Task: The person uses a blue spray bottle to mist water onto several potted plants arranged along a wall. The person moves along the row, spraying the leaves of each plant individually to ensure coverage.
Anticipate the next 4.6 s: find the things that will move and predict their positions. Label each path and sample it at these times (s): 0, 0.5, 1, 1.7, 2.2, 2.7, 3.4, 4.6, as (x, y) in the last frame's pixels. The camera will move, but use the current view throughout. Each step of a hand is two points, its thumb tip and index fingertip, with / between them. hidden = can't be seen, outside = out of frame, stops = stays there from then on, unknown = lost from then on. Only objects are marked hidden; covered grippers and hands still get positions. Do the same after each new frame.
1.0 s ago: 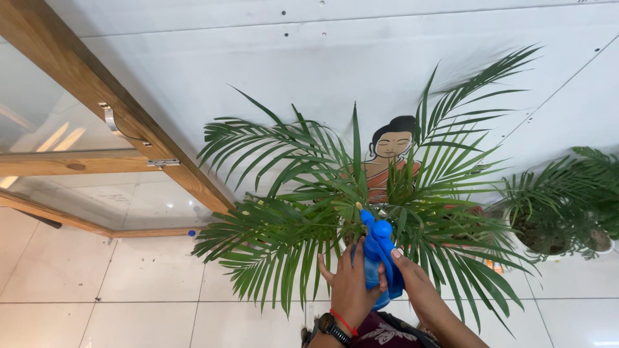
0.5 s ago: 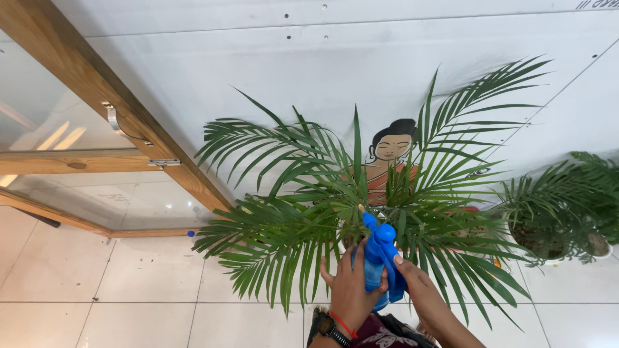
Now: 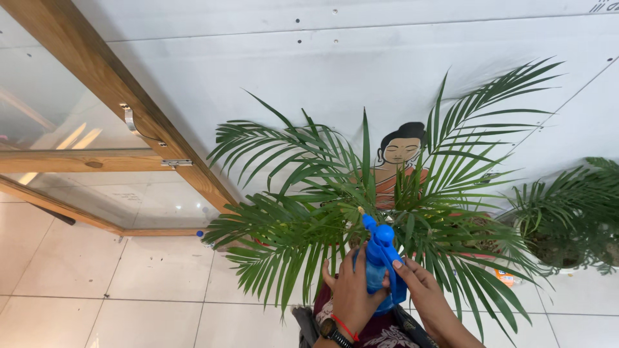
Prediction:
blue spray bottle: (382, 264) (392, 264) (388, 263) (385, 266) (381, 266) (388, 271) (387, 280) (395, 293)
left hand: (388, 290)/(363, 245) (392, 287)/(371, 244) (391, 286)/(367, 243) (389, 290)/(366, 246) (382, 287)/(362, 244) (389, 303)/(368, 249) (390, 309)/(367, 258) (397, 318)/(379, 268)
right hand: (398, 263)/(387, 273) (411, 264)/(395, 274) (408, 264)/(391, 276) (405, 268)/(387, 281) (402, 267)/(383, 279) (406, 268)/(389, 280) (400, 272)/(388, 286) (409, 284)/(396, 296)

